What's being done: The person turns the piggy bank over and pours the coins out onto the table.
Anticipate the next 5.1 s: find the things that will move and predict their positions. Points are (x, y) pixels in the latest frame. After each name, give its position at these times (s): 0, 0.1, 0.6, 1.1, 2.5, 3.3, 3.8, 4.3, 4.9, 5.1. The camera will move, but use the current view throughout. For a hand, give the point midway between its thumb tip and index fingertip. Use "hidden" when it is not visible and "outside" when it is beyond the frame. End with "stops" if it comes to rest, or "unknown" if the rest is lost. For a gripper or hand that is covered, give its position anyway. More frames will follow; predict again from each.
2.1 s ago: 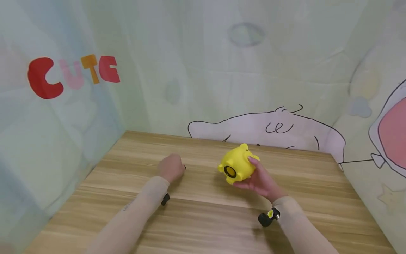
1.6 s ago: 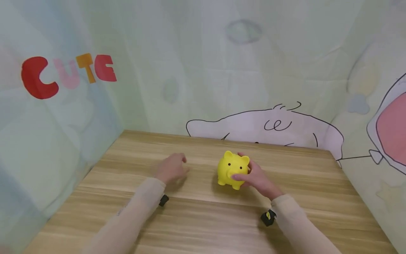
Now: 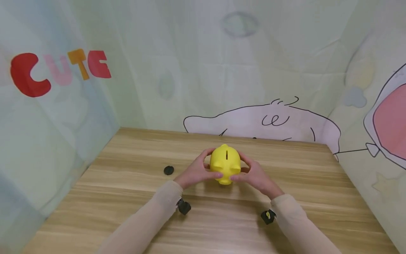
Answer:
left hand: (212, 159) (213, 160) (212, 160) (213, 155) (216, 156) (214, 157) (216, 150) (213, 156) stops
right hand: (223, 162) (224, 162) (226, 161) (228, 158) (229, 157) (229, 158) (230, 154) (231, 158) (227, 160) (227, 159)

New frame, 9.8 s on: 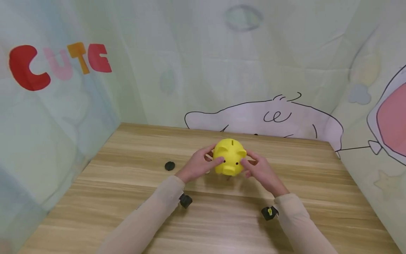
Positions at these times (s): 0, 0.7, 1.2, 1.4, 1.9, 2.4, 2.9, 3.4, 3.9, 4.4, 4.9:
left hand: (214, 151) (212, 154) (212, 150) (213, 150) (214, 152) (213, 154) (212, 160) (212, 155) stops

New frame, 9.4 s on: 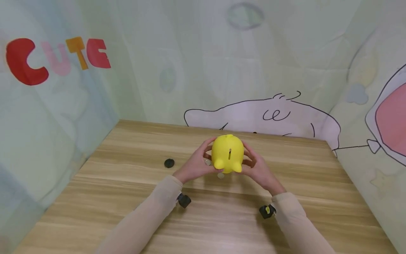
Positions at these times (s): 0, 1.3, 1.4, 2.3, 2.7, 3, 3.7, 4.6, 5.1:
yellow piggy bank: (228, 154) (228, 158) (227, 159) (226, 159) (226, 160) (227, 154) (226, 163) (226, 155) (226, 157)

